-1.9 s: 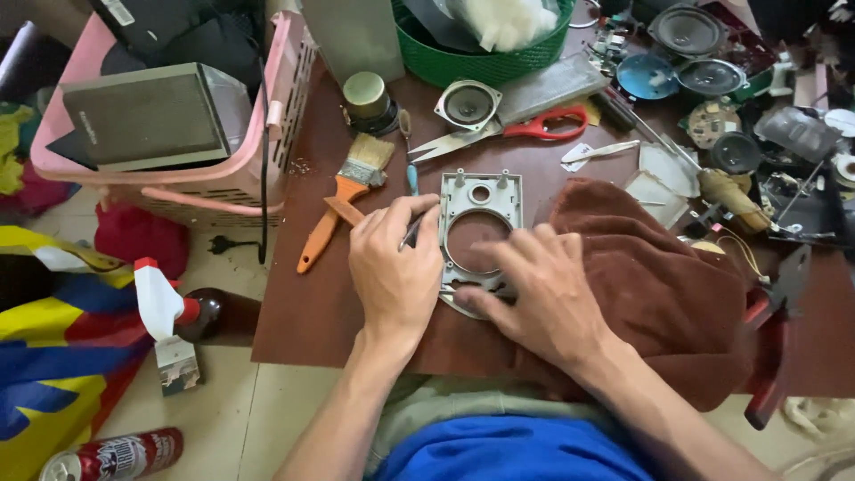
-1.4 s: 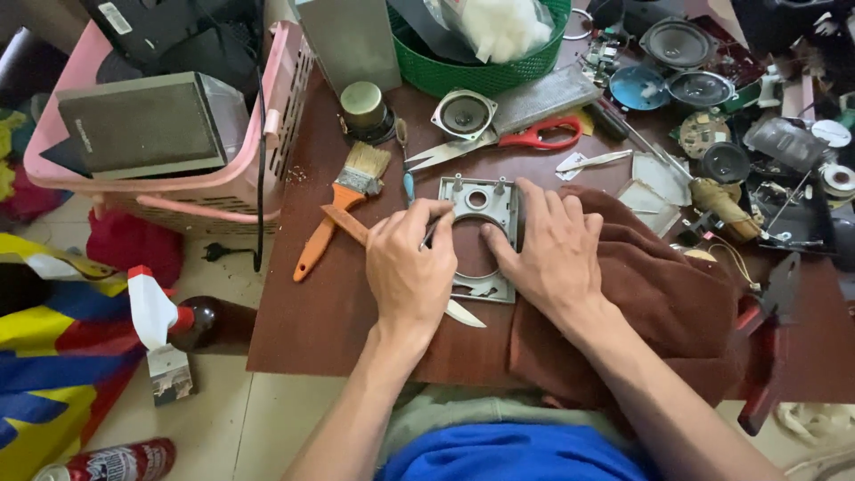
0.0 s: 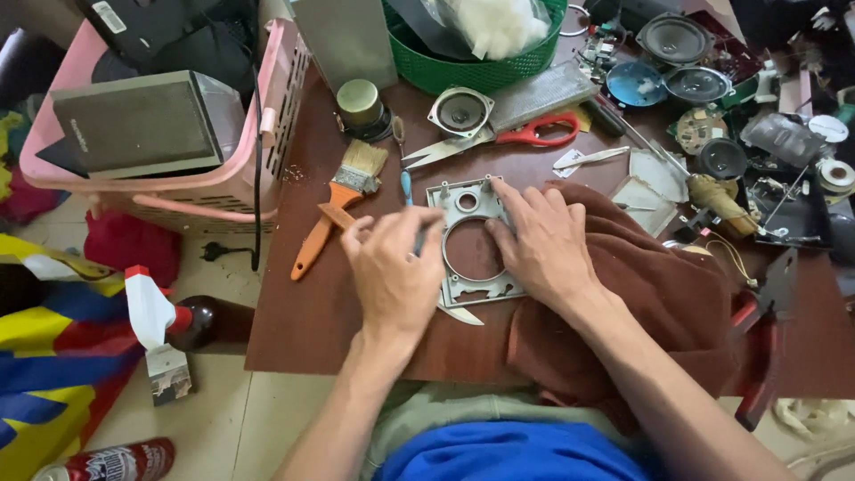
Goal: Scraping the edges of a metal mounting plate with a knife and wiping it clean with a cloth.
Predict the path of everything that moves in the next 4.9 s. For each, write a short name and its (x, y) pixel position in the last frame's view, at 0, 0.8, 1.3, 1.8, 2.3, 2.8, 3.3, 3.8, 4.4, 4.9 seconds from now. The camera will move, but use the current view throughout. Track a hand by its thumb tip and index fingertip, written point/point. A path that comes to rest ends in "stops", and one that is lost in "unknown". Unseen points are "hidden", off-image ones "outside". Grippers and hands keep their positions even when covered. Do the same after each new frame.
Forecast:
gray mounting plate with round holes: (477, 242) (477, 219) (479, 220) stops
thin metal scraping blade: (418, 242) (392, 254) (395, 267) (414, 274) (414, 271) (421, 280) (434, 276) (443, 267) (456, 250) (459, 257)
left hand: (441, 226)/(443, 221) (417, 236)/(419, 233) (422, 243)/(423, 240) (430, 249)/(433, 245) (430, 248)/(435, 247) (443, 256)/(449, 254) (460, 251)/(464, 251) (464, 249)/(468, 246) (474, 232)/(477, 227) (478, 240)/(481, 232)
right hand: (487, 226)/(495, 188) (475, 198)/(502, 153) (468, 264)/(498, 180) (446, 249)/(494, 180) (447, 250)/(496, 180) (449, 246)/(496, 178) (456, 255)/(498, 174) (462, 250)/(502, 174) stops

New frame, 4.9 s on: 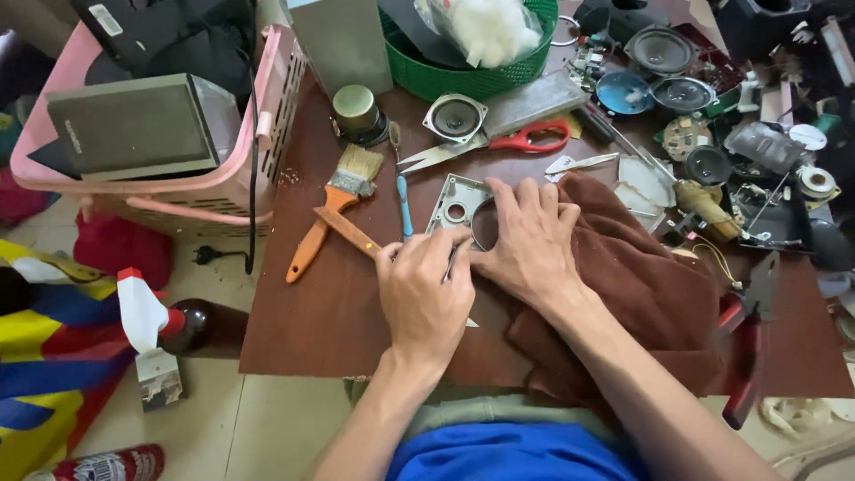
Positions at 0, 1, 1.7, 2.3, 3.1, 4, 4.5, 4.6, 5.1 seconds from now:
thin metal scraping blade: (452, 261) (452, 253) (446, 247) (436, 255) (443, 262) (393, 215) (398, 204) (405, 206) (391, 206)
left hand: (470, 244)/(473, 236) (470, 236)/(471, 234) (463, 234)/(463, 229) (449, 241)/(453, 234) (465, 247)/(470, 242) (426, 225)/(415, 211) (422, 219)/(421, 214) (434, 221)/(430, 217) (418, 219)/(417, 216)
right hand: (457, 253)/(492, 179) (462, 255)/(491, 178) (455, 257)/(491, 179) (450, 251)/(493, 177) (450, 251)/(492, 178) (437, 254)/(491, 176) stops

